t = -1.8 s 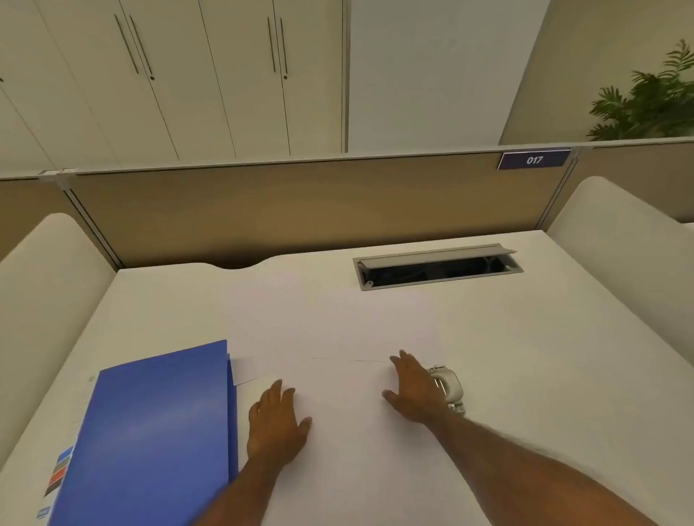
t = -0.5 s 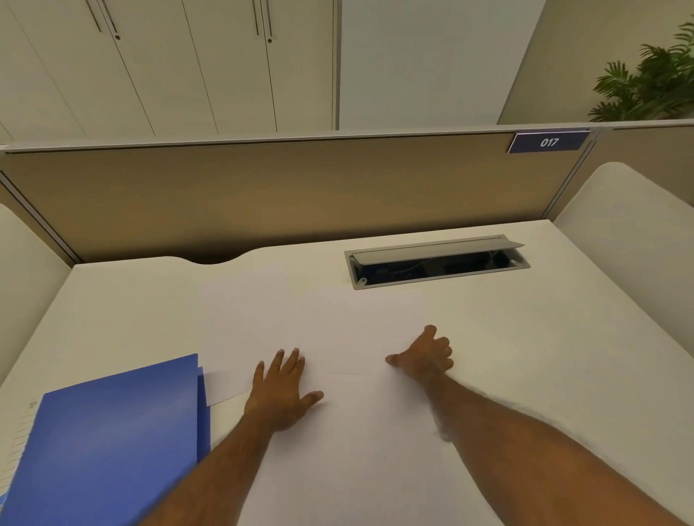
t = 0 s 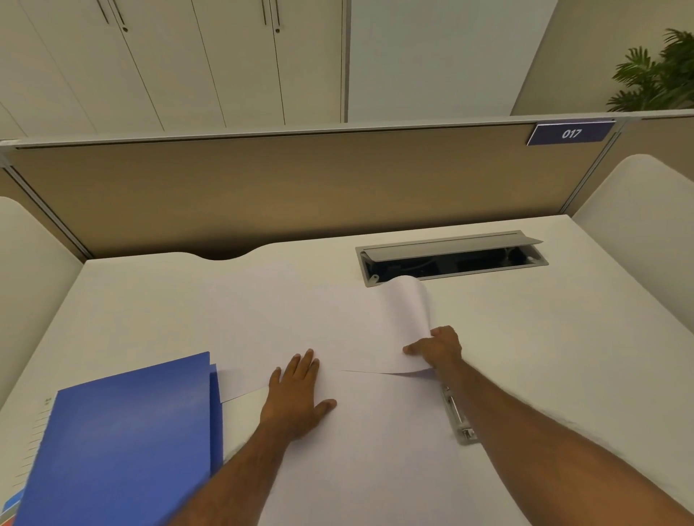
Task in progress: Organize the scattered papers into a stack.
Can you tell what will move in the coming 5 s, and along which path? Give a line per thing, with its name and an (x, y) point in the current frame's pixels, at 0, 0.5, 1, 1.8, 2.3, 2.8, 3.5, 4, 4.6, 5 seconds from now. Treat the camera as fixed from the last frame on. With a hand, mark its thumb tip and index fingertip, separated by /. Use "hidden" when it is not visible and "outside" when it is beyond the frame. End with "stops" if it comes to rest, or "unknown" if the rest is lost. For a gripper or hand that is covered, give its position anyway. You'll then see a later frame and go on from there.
white paper sheet: (374, 329) (387, 334) (418, 349) (403, 358) (411, 360) (404, 367) (387, 401) (427, 366) (410, 446) (387, 469)
white paper sheet: (258, 325) (258, 325) (258, 325) (261, 324) (277, 333) (291, 328) (362, 371) (420, 365) (399, 438) (380, 461)
white paper sheet: (358, 456) (358, 456) (358, 456) (358, 456) (358, 456) (358, 456) (358, 456) (358, 456) (302, 466) (303, 481)
left hand: (333, 395)/(313, 354) (326, 357)/(298, 334) (362, 317)/(359, 302) (315, 366)/(278, 340) (320, 375)/(289, 347) (286, 375)/(284, 344) (364, 429)/(368, 384) (320, 431)/(254, 418) (329, 449)/(265, 433) (325, 451)/(263, 431)
right hand: (403, 349)/(431, 337) (427, 334)/(427, 316) (439, 295)/(427, 271) (434, 330)/(428, 324) (443, 330)/(438, 326) (432, 332)/(428, 329) (396, 336)/(396, 343) (455, 348)/(450, 332) (447, 421)/(433, 400) (431, 446)/(440, 415)

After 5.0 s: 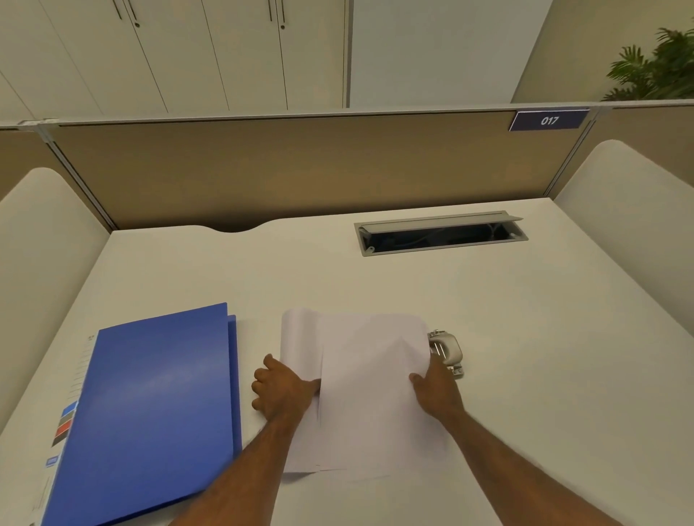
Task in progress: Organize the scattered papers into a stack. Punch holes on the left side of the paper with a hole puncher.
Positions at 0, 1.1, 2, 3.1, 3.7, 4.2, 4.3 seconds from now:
white paper sheet: (376, 393) (351, 400) (349, 368) hidden hidden hidden hidden
white paper sheet: (371, 390) (346, 401) (346, 368) (353, 321) (376, 349) (381, 368) (383, 370)
white paper sheet: (307, 393) (321, 407) (340, 379) hidden hidden hidden hidden
left hand: (324, 381)/(272, 366) (301, 377)/(273, 370) (301, 355)/(294, 338) (310, 326)/(305, 312) (333, 356)/(330, 341) (342, 372)/(337, 359) (345, 373)/(338, 360)
right hand: (413, 377)/(423, 355) (390, 381)/(411, 363) (380, 343)/(383, 331) (396, 314)/(395, 304) (419, 327)/(417, 321) (465, 350)/(468, 344) (461, 352)/(462, 344)

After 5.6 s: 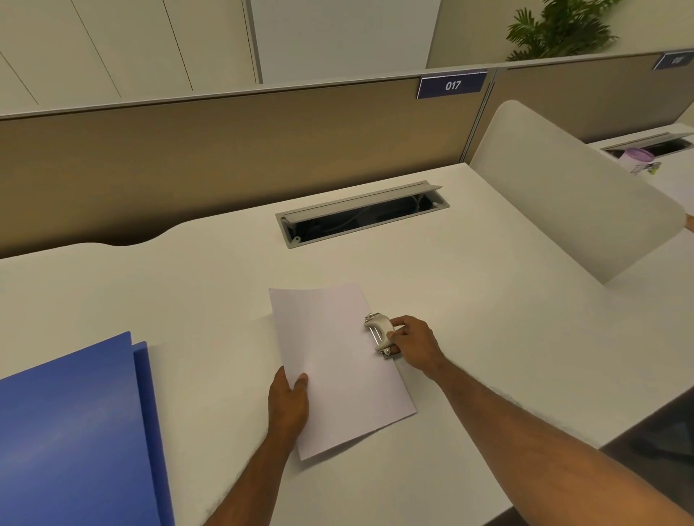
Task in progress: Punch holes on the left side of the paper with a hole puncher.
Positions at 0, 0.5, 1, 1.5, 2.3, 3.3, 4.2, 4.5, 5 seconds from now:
white paper sheet: (338, 364) (335, 358) (337, 359) (336, 358) (336, 359) (321, 367) (311, 368) (309, 370) (269, 351)
left hand: (301, 375)/(291, 365) (300, 366)/(287, 357) (301, 369)/(289, 358) (303, 369)/(289, 358) (303, 370)/(294, 359) (282, 376)/(274, 362) (277, 381)/(266, 371) (272, 380)/(260, 369) (247, 350)/(244, 341)
right hand: (391, 336)/(389, 328) (391, 337)/(390, 330) (384, 328)/(389, 335) (385, 331)/(403, 337) (384, 330)/(409, 342) (386, 332)/(401, 344) (394, 340)/(393, 346) (391, 331)/(401, 334) (314, 409)/(290, 366)

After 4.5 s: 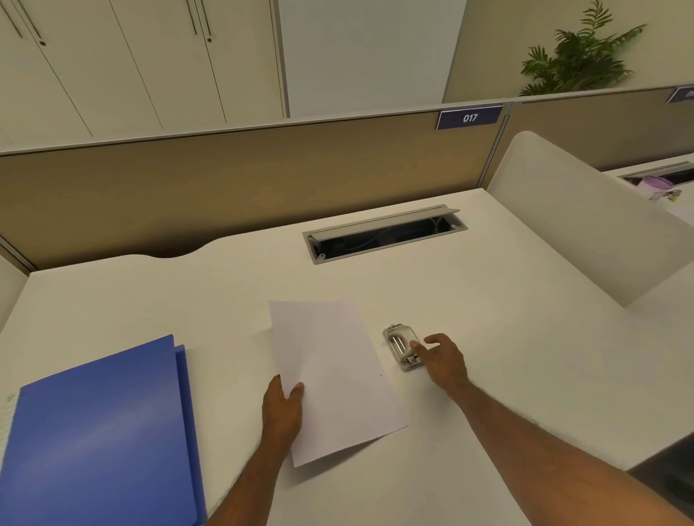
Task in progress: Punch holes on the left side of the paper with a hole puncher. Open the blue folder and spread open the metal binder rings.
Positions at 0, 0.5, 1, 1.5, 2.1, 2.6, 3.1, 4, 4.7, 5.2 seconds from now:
white paper sheet: (334, 377) (301, 354) (319, 360) (322, 387) (329, 383) stops
blue ring binder folder: (103, 438) (103, 438) (103, 438) (103, 438) (103, 438) (103, 438) (124, 452) (192, 429) (107, 468) (104, 481)
left hand: (300, 384)/(288, 374) (281, 352)/(277, 344) (277, 385)/(286, 388) (275, 404)/(269, 405) (277, 401)/(259, 394) (62, 440)/(10, 439) (43, 514)/outside outside/(82, 458) outside outside
right hand: (412, 343)/(421, 347) (341, 411)/(319, 369) (344, 379)/(349, 367) (380, 391)/(386, 383) (385, 386)/(387, 380) (292, 395)/(292, 387) (174, 451)/(194, 439) (254, 424)/(263, 432) (237, 480)/(238, 438) (241, 475)/(241, 429)

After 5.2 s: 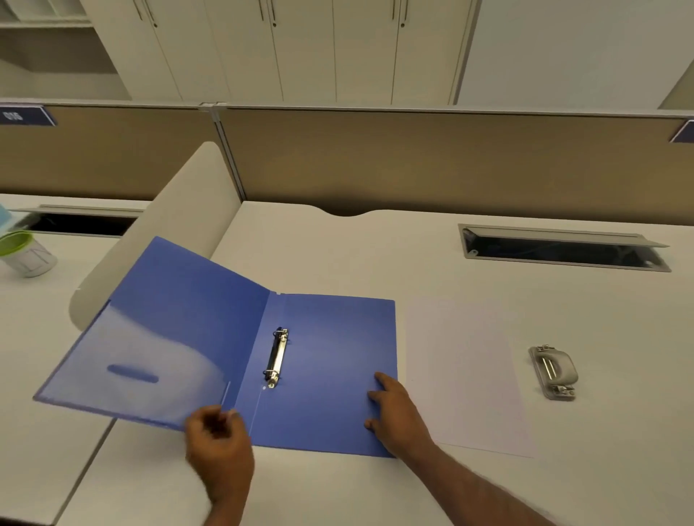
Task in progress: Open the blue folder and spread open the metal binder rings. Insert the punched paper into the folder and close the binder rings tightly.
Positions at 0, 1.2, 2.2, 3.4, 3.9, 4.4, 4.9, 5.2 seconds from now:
white paper sheet: (466, 372) (466, 372) (466, 372) (466, 372) (464, 370) (472, 353) (365, 339) (321, 353)
left hand: (232, 413)/(224, 409) (270, 366)/(270, 369) (265, 364)/(271, 372) (419, 404)/(412, 369) (417, 404)/(411, 369) (413, 389)/(403, 353) (257, 354)/(263, 363) (266, 355)/(266, 369)
right hand: (368, 415)/(373, 378) (273, 407)/(271, 371) (291, 396)/(282, 377) (487, 392)/(519, 384) (491, 359)/(500, 375) (516, 363)/(509, 350) (407, 346)/(407, 333) (360, 357)/(359, 346)

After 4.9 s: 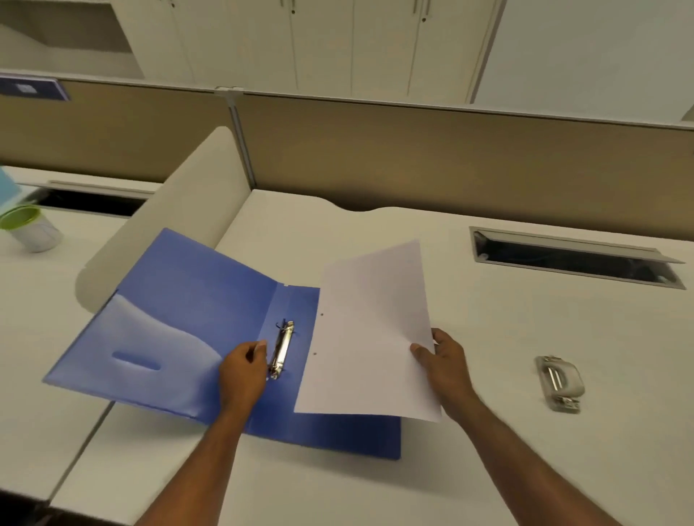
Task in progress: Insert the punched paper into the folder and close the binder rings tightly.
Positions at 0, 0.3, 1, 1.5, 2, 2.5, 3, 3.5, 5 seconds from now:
white paper sheet: (371, 336) (324, 348) (328, 347) (331, 348) (332, 346) (332, 360) (335, 366) stops
left hand: (261, 344)/(267, 353) (269, 346)/(268, 360) (279, 347)/(275, 359) (282, 339)/(282, 321) (285, 332)/(287, 314) (289, 341)/(278, 340) (286, 358)/(271, 382) (288, 360)/(280, 382) (288, 361)/(281, 378)
right hand: (414, 346)/(414, 334) (365, 354)/(365, 343) (368, 349)/(369, 339) (369, 346)/(369, 338) (368, 343)/(369, 336) (369, 361)/(369, 350) (376, 374)/(379, 368) (373, 380)/(386, 361) (350, 374)/(376, 335)

